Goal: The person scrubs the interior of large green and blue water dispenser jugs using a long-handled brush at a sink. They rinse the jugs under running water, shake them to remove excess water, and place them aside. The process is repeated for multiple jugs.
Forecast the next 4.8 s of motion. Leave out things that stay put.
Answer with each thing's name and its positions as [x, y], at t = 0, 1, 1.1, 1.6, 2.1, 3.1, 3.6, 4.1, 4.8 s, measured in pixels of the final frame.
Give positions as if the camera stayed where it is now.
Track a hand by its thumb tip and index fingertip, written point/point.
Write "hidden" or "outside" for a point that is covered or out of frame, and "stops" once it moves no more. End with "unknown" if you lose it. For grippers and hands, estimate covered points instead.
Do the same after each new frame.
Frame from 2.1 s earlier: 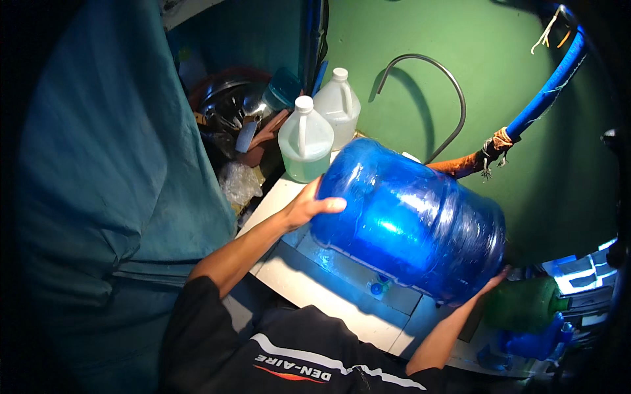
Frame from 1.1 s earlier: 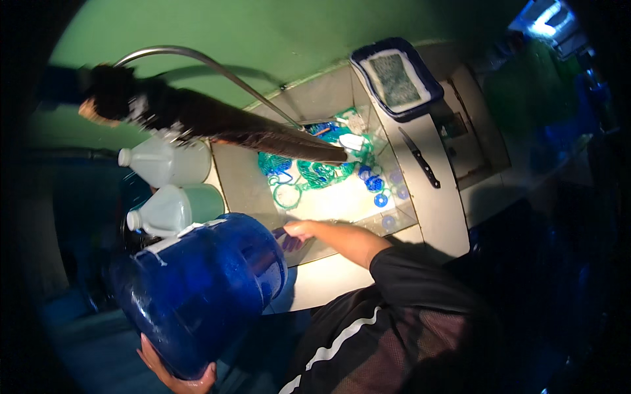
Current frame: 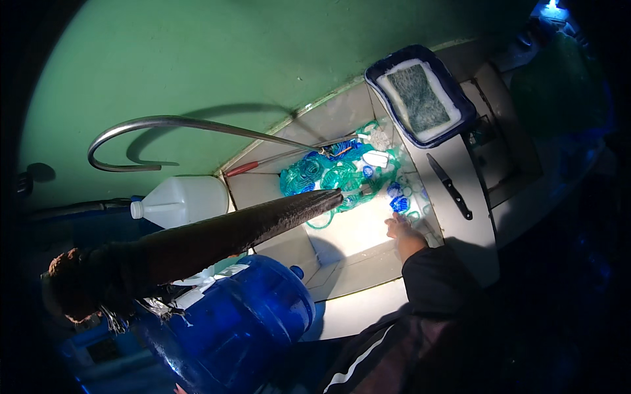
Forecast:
dark blue water jug: [232, 325] [228, 339] [227, 342] [227, 345] [225, 350] [230, 314] [244, 319] [302, 292] [439, 282]
small blue jug cap: [397, 216] [344, 193] [343, 194] [332, 204] hidden hidden hidden hidden [601, 271]
left hand: outside/[180, 385] outside/[181, 377] outside/[183, 376] outside/[183, 376] outside/[185, 380] outside/[200, 383] outside outside/[210, 361] [307, 272]/[323, 233]
right hand: [392, 233]/[389, 228] [346, 176]/[334, 182] [345, 175]/[332, 182] [334, 184]/[325, 188] [348, 215]/[352, 214] [295, 239]/[290, 255] [294, 221]/[288, 236] [467, 176]/[441, 178] [603, 287]/[609, 261]

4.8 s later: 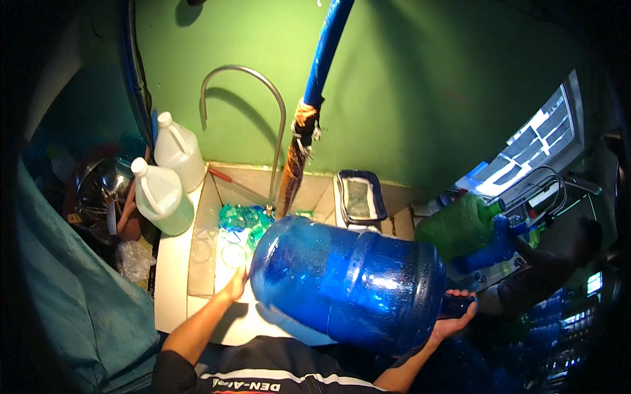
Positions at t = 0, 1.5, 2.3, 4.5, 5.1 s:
dark blue water jug: [350, 286] [451, 275] [401, 222] stops
small blue jug cap: [472, 306] [500, 273] [414, 192] hidden hidden
left hand: [249, 261]/[264, 247] [244, 263]/[244, 273] [254, 290]/[251, 282] [276, 286]/[270, 290] [219, 271]/[218, 257]
right hand: [475, 304]/[475, 290] [490, 264]/[507, 259] [400, 222]/[421, 220] unknown

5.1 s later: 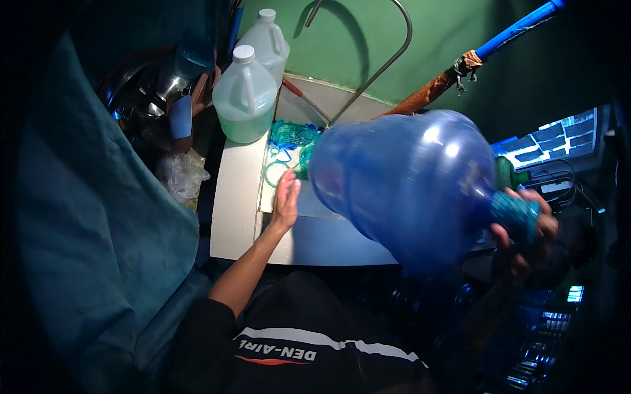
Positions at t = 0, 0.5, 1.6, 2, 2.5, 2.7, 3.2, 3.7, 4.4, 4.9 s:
light blue water jug: [404, 189] [336, 180] [335, 178] [333, 177] [339, 176] [342, 176] [339, 174] [335, 173] stops
teal plastic neck seal: [513, 216] [357, 164] [344, 156] [342, 157] [355, 160] [355, 161] [346, 153] [338, 146] [342, 151] [346, 156]
left hand: [298, 183]/[292, 169] [347, 174]/[340, 154] [344, 152]/[343, 146] [345, 153]/[332, 153] [355, 158]/[345, 153] [352, 160]/[346, 154] [345, 142]/[339, 142] [324, 134]/[322, 140] [327, 150]/[330, 156] [328, 159]/[322, 162]
right hand: [490, 229]/[527, 211] [349, 171]/[359, 157] [351, 147]/[352, 156] [351, 160]/[353, 164] [361, 150]/[354, 153] [360, 156]/[353, 160] [353, 146]/[347, 149] [348, 138]/[343, 140] [353, 141]/[350, 141] [343, 160]/[352, 167]

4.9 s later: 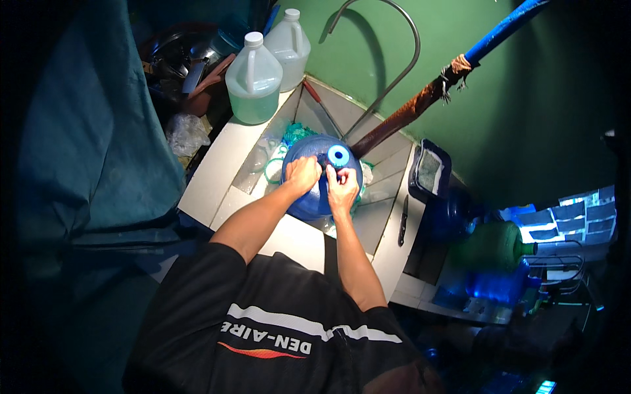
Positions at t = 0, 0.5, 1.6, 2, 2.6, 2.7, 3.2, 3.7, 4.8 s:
teal plastic neck seal: [336, 165] [338, 169] [344, 167] [335, 130] hidden hidden hidden hidden hidden
yellow and green sponge: [428, 171] [428, 171] [428, 171] [428, 171] [428, 171] [428, 171] [428, 171] [428, 171] [416, 174]
left hand: [318, 164]/[313, 166] [315, 175]/[310, 174] [303, 175]/[298, 164] [305, 144]/[305, 148] [332, 160]/[323, 136] [332, 180]/[330, 147] [357, 165]/[354, 148] [357, 171]/[355, 158] [340, 181]/[334, 155]
right hand: [330, 167]/[338, 178] [331, 171]/[337, 176] [347, 168]/[346, 164] [349, 125]/[348, 133] [348, 113]/[347, 104] [355, 133]/[366, 123] [345, 150]/[350, 150] [340, 158]/[358, 162] [403, 173]/[412, 163]

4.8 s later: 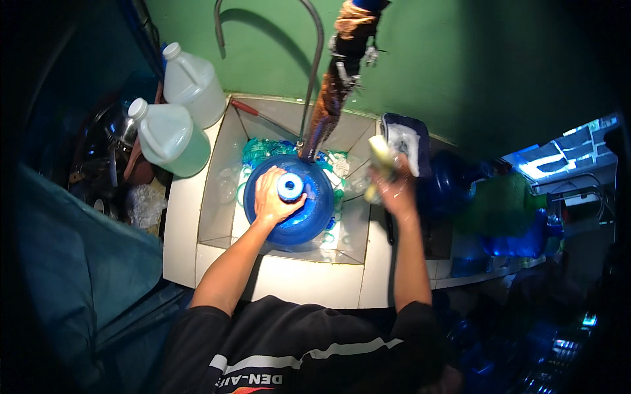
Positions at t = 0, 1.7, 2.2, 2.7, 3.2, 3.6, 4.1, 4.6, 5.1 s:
light blue water jug: [289, 200] [289, 203] [291, 205] [287, 209] [284, 209] [277, 201] [281, 204] [282, 194] [266, 192]
yellow and green sponge: [383, 165] [289, 190] [341, 191] [344, 202] [340, 213] [341, 218] [339, 219] [338, 220] [359, 214]
left hand: [302, 197]/[285, 173] [304, 199]/[293, 173] [306, 217]/[300, 188] [305, 222]/[304, 200] [301, 227]/[304, 203] [302, 207]/[294, 185] [306, 213]/[306, 188] [303, 201]/[300, 173] [231, 168]/[219, 152]
right hand: [365, 172]/[375, 153] [300, 207]/[294, 189] [333, 186]/[336, 178] [332, 187]/[329, 185] [329, 196]/[328, 191] [340, 200]/[331, 198] [313, 199]/[306, 203] [332, 195]/[323, 198] [358, 198]/[354, 192]

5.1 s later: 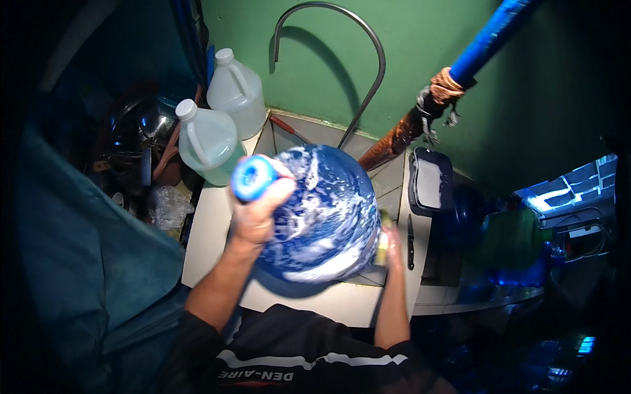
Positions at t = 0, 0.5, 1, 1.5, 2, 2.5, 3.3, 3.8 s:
light blue water jug: [314, 213] [299, 221] [321, 217] [319, 219] [322, 214] [321, 211] [309, 219] [310, 217]
yellow and green sponge: [383, 239] [370, 249] [355, 259] [355, 243] [415, 193] [426, 184] stops
left hand: [290, 188]/[277, 170] [170, 152]/[180, 144] [358, 218]/[339, 192] [344, 218]/[329, 199] [342, 212]/[322, 188] [341, 209]/[324, 183] [352, 197]/[346, 177] [349, 197]/[343, 179]
right hand: [385, 225]/[380, 219] [368, 226]/[358, 219] [375, 233]/[367, 221] [357, 220]/[358, 210] [416, 176]/[423, 176] [344, 181]/[346, 177] [311, 166]/[318, 173] [320, 161]/[325, 173]

